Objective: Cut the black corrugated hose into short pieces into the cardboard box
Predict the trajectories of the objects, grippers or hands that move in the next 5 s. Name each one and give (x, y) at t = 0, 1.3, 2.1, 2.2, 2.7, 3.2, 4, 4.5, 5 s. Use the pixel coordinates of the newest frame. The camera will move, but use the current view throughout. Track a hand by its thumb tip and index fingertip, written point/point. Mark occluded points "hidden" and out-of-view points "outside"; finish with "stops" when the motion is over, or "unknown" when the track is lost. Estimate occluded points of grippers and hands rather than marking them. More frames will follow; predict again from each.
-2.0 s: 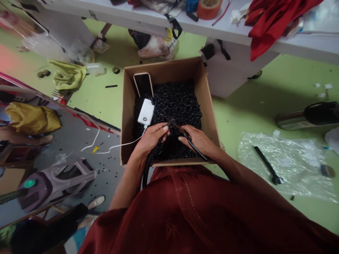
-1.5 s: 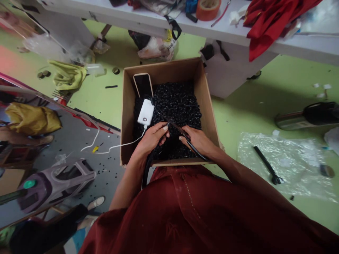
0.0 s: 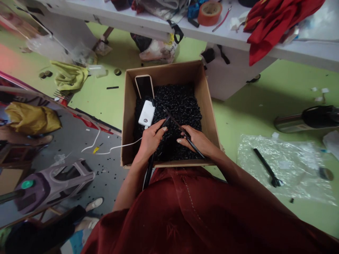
left hand: (166, 128)/(167, 120) (169, 131)/(173, 126) (169, 131)/(169, 120) (169, 130)/(169, 119) (167, 128)/(168, 128) (168, 128)/(170, 131) (169, 128)/(170, 133) (170, 129)/(172, 133) (168, 129)/(168, 134)
right hand: (178, 140)/(178, 130) (183, 139)/(182, 138) (182, 135)/(181, 131) (181, 135)/(181, 130) (179, 139)/(179, 126) (177, 142)/(178, 128) (177, 142)/(177, 130) (181, 139)/(178, 132) (183, 138)/(181, 137)

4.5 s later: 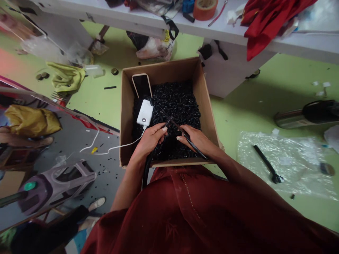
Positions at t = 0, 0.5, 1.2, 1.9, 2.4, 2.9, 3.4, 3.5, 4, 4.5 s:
left hand: (167, 129)/(169, 132) (166, 129)/(166, 133) (163, 126)/(166, 122) (163, 126)/(165, 119) (165, 128)/(168, 121) (165, 128)/(169, 122) (165, 128)/(169, 130) (165, 128)/(168, 132) (164, 129)/(168, 131) (164, 130)/(168, 127)
right hand: (179, 138)/(177, 131) (181, 137)/(180, 136) (179, 134)/(177, 128) (177, 140)/(176, 127) (177, 141)/(177, 132) (180, 139)/(180, 137) (181, 139)/(182, 138) stops

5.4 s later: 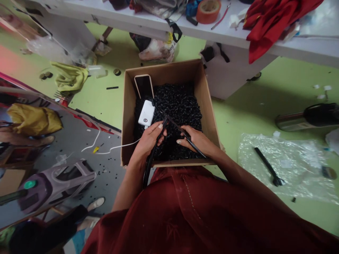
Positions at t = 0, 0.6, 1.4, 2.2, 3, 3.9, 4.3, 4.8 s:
black corrugated hose: (150, 158) (152, 164) (152, 165) (151, 168) (149, 178) (152, 166) (151, 170) (154, 169)
left hand: (165, 125)/(169, 123) (166, 127)/(169, 121) (167, 129)/(169, 125) (166, 130)/(167, 132) (165, 130)/(165, 137) (170, 132)/(170, 132) (166, 131)/(169, 130) (166, 129)/(166, 127)
right hand: (179, 141)/(178, 131) (177, 143)/(178, 132) (183, 139)/(183, 138) (184, 139)/(184, 137) (182, 139)/(182, 135) (184, 132)/(186, 127) (181, 132)/(183, 122) (179, 138)/(181, 124)

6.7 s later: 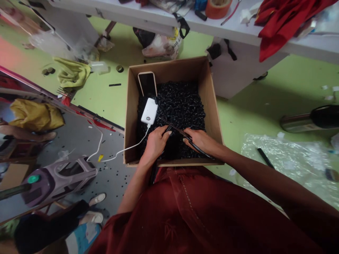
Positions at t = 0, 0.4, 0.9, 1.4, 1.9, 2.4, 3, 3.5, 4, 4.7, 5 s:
black corrugated hose: (155, 167) (153, 167) (151, 166) (151, 152) (152, 154) (152, 154) (158, 153) (156, 158) (154, 159) (152, 159) (154, 155)
large black-handled scissors: (186, 135) (185, 136) (184, 130) (189, 119) (185, 128) (184, 128) (184, 127) (184, 127) (184, 129) (185, 131) (185, 126)
left hand: (170, 132)/(171, 127) (167, 135)/(172, 129) (168, 135)/(171, 126) (163, 117)/(166, 112) (166, 122)/(168, 118) (169, 124)/(172, 120) (169, 122)/(174, 125) (171, 126)/(172, 123) (171, 126)/(172, 130) (171, 127)/(170, 134) (170, 122)/(173, 125)
right hand: (185, 140)/(184, 138) (186, 140)/(185, 138) (183, 137)/(183, 135) (185, 128)/(183, 124) (179, 136)/(178, 124) (178, 135)/(176, 126) (179, 134)/(177, 124) (178, 135)/(178, 125) (181, 134)/(180, 131) (183, 135)/(183, 133) (183, 131)/(183, 129)

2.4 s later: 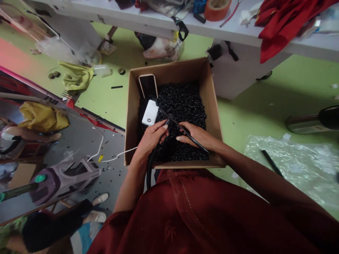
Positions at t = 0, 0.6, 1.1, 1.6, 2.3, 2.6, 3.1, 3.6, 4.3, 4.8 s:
left hand: (169, 126)/(172, 122) (169, 125)/(174, 127) (171, 128)/(173, 125) (171, 129)/(172, 132) (172, 130)/(170, 137) (170, 125)/(174, 127) (167, 125)/(169, 122) (172, 126)/(174, 121) (173, 128)/(177, 126) (174, 129)/(175, 131)
right hand: (178, 138)/(176, 128) (179, 136)/(178, 126) (179, 137)/(178, 127) (181, 136)/(181, 133) (184, 137)/(184, 135) (183, 133)/(184, 131) (183, 133)/(181, 127) (180, 139)/(180, 129) (180, 141)/(179, 130) (184, 137)/(183, 133)

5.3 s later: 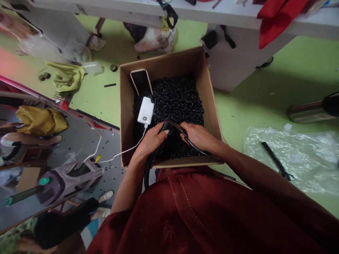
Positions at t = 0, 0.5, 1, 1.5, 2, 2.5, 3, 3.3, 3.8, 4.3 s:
large black-handled scissors: (182, 130) (182, 131) (182, 130) (185, 122) (184, 124) (181, 127) stops
right hand: (183, 134)/(181, 132) (184, 135)/(182, 133) (184, 134)/(182, 132) (182, 128)/(181, 124) (177, 134)/(178, 120) (176, 138)/(177, 123) (175, 139)/(175, 126) (178, 134)/(177, 128) (181, 134)/(180, 132) (181, 134)/(181, 131)

